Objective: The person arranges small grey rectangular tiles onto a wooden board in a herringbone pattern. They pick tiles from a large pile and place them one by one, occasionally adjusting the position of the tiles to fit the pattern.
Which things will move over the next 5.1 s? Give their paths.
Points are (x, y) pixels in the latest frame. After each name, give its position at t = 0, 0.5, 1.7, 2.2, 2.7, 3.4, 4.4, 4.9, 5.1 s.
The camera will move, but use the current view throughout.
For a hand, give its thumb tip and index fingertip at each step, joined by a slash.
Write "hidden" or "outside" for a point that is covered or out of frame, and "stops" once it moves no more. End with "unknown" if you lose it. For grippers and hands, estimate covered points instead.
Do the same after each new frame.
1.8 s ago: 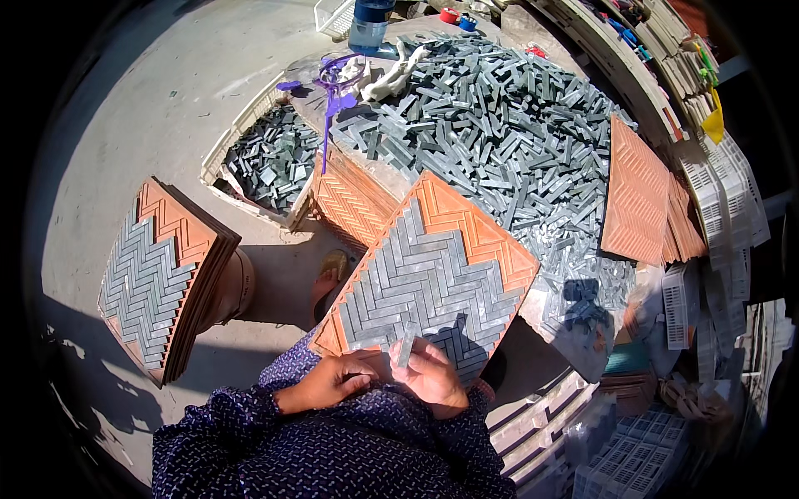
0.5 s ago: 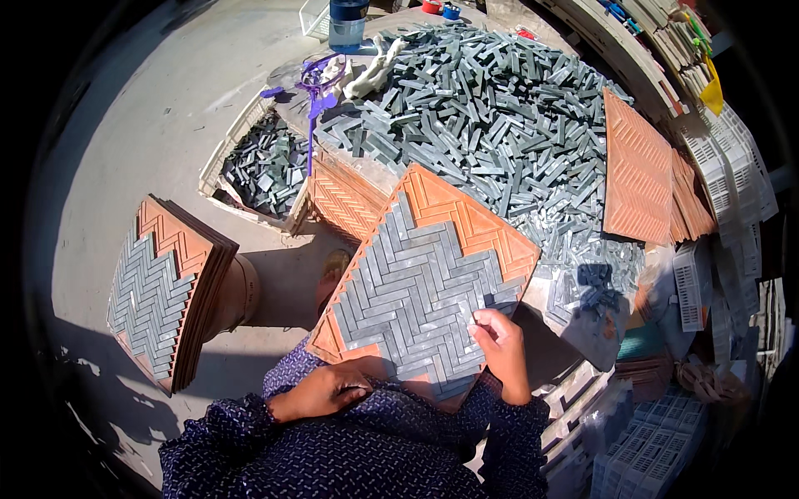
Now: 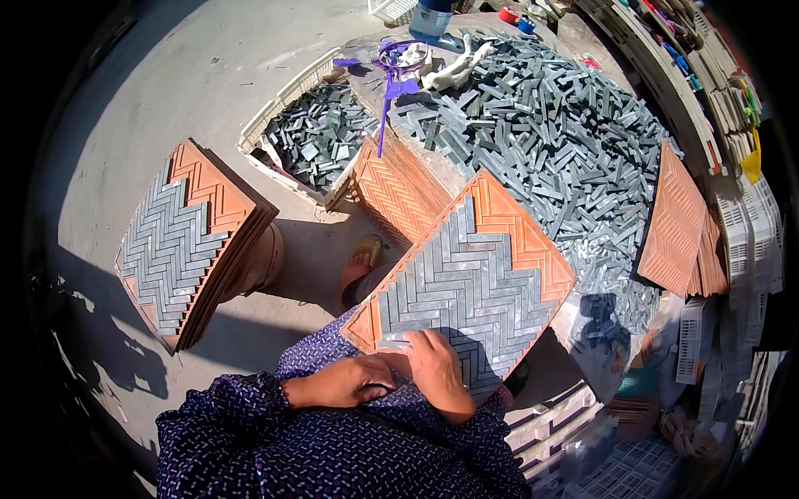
small grey rectangular tile: hidden (438, 336) (543, 332) (373, 317) (385, 340) hidden hidden hidden hidden
left hand: (383, 395)/(393, 387) (366, 354)/(369, 348) (367, 335)/(369, 331) (338, 305)/(341, 306) (363, 333)/(368, 316) (384, 346)/(376, 282) (433, 306)/(436, 248) (460, 259)/(470, 206) (463, 272)/(473, 213)
right hand: (408, 348)/(407, 340) (433, 340)/(437, 328) (548, 334)/(552, 327) (381, 347)/(381, 341) (398, 347)/(400, 340) (469, 362)/(472, 358) (482, 361)/(487, 357) (491, 362)/(494, 359) (493, 361)/(497, 358)

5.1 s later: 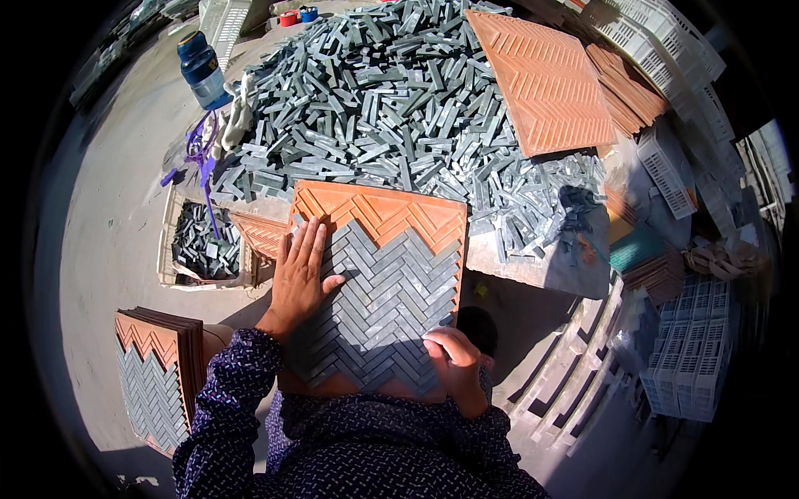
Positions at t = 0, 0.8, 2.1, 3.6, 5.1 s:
orange herringbone mold board filled with grey tiles: (375, 289) (375, 289) (326, 315) (286, 320) (121, 427)
left hand: (347, 280)/(321, 224) (436, 317)/(432, 260) (305, 418)/(331, 407) (221, 367)/(243, 346) (166, 471)/(161, 446)
right hand: (430, 341)/(431, 335) (440, 334)/(442, 327) (425, 339)/(401, 329) (430, 320)/(398, 301) (393, 297)/(375, 305)

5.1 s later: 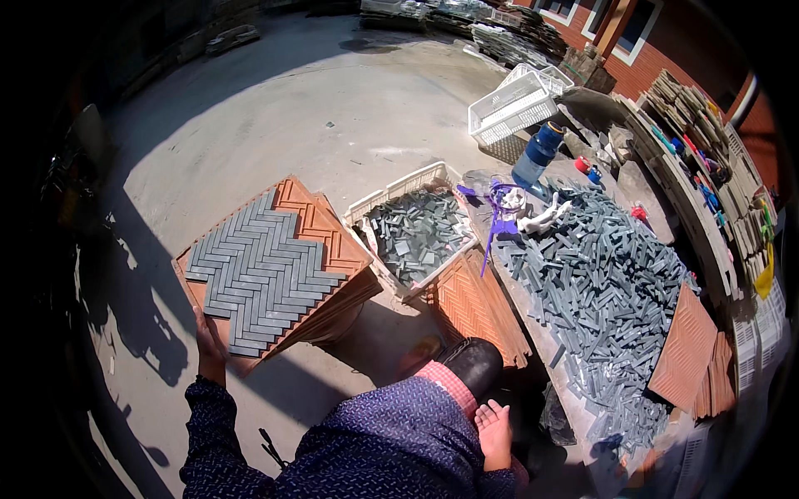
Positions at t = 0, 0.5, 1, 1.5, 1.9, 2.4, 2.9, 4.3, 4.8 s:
orange herringbone mold board filled with grey tiles: (270, 264) (277, 269) (283, 271) (298, 275) (297, 273) (372, 287) stops
orange herringbone mold board: (684, 351) (684, 351) (684, 351) (684, 351) (684, 351) (684, 351) (686, 357) (510, 422) (493, 430)
left hand: (195, 305)/(217, 291) (190, 306)/(209, 294) (198, 293)/(213, 281) (206, 289)/(211, 307) (209, 297)/(215, 293) (205, 283)/(208, 279) (328, 256)/(329, 234) (450, 400)/(458, 388) (432, 407)/(438, 395)
right hand: (510, 406)/(489, 401) (503, 410)/(486, 406) (495, 412)/(480, 411) (497, 412)/(481, 409) (487, 411)/(473, 413) (555, 401)/(543, 391) (662, 389)/(655, 380) outside/(463, 495) outside

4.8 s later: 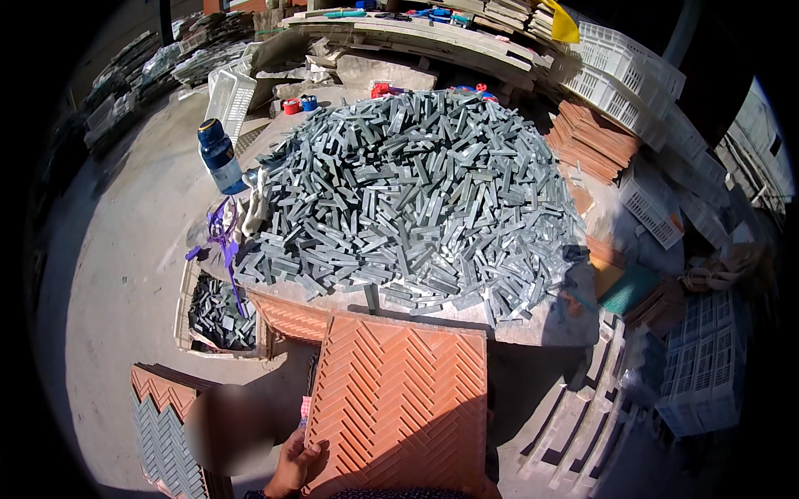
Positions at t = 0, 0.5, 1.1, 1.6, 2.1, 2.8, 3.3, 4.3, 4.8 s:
orange herringbone mold board: (397, 405) (402, 385) (408, 371) stops
left hand: (320, 445)/(321, 427) (326, 407)/(326, 389) (315, 383)/(310, 363) (354, 310)/(346, 283) (347, 306)/(341, 280) (367, 308)/(356, 286) (378, 239)/(371, 214) (372, 239)/(370, 222) (395, 245)/(397, 231)
right hand: (460, 482)/(463, 466) (458, 459)/(457, 439) (493, 322)/(539, 296) (490, 273)/(506, 269) (425, 300)/(430, 270) (478, 248)/(493, 235) (488, 245)/(502, 239) (393, 252)/(425, 213) (413, 244)/(433, 234)

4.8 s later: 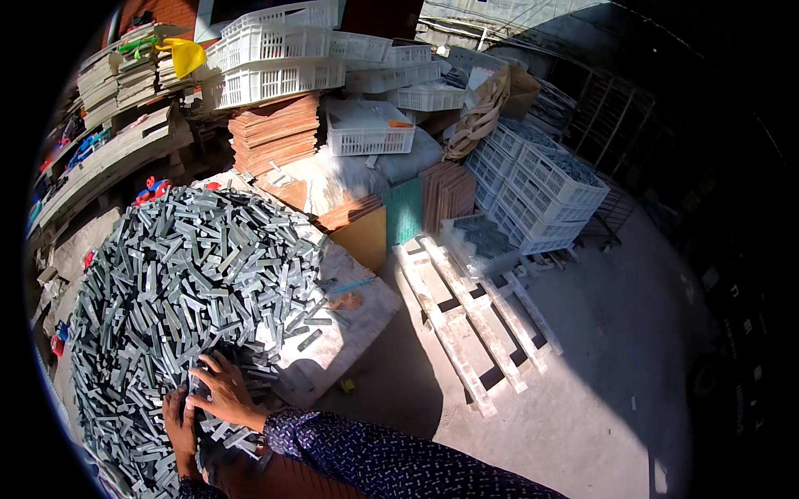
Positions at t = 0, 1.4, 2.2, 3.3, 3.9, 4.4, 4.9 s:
left hand: (187, 402)/(179, 387) (221, 467)/(215, 444) outside/(257, 476) outside outside outside unknown
right hand: (191, 393)/(194, 368) (237, 478)/(230, 464) (303, 495)/(277, 470) outside/(300, 497) (291, 484)/(274, 480) (334, 494)/(326, 491) (326, 492)/(307, 495)

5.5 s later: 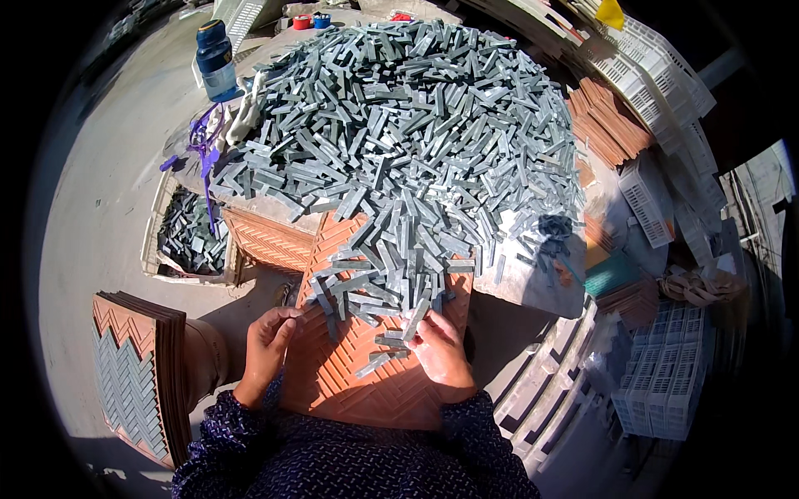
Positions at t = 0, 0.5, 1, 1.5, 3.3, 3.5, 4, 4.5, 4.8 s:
small grey rectangular tile: (416, 319) (396, 337) hidden hidden hidden hidden hidden hidden hidden
small grey rectangular tile: hidden hidden hidden hidden hidden hidden (365, 367) (380, 384) (381, 381)
small dark grey rectangular tile: hidden hidden hidden hidden hidden (430, 369) (415, 379) (430, 381) (428, 387)
left hand: (292, 321)/(299, 317) (291, 325)/(300, 323) (252, 295)/(258, 289) (334, 370)/(340, 360) (364, 359)/(367, 338) (353, 363)/(349, 348) (357, 382)/(354, 366) (362, 393)/(366, 382) (365, 389)/(372, 374)
right hand: (419, 322)/(408, 314) (397, 357)/(395, 338) (369, 299)/(374, 268) (432, 341)/(431, 329) (439, 375)/(442, 358) (424, 378)/(429, 359) (411, 381)/(416, 369) (435, 391)/(436, 378) (435, 399)/(438, 387)

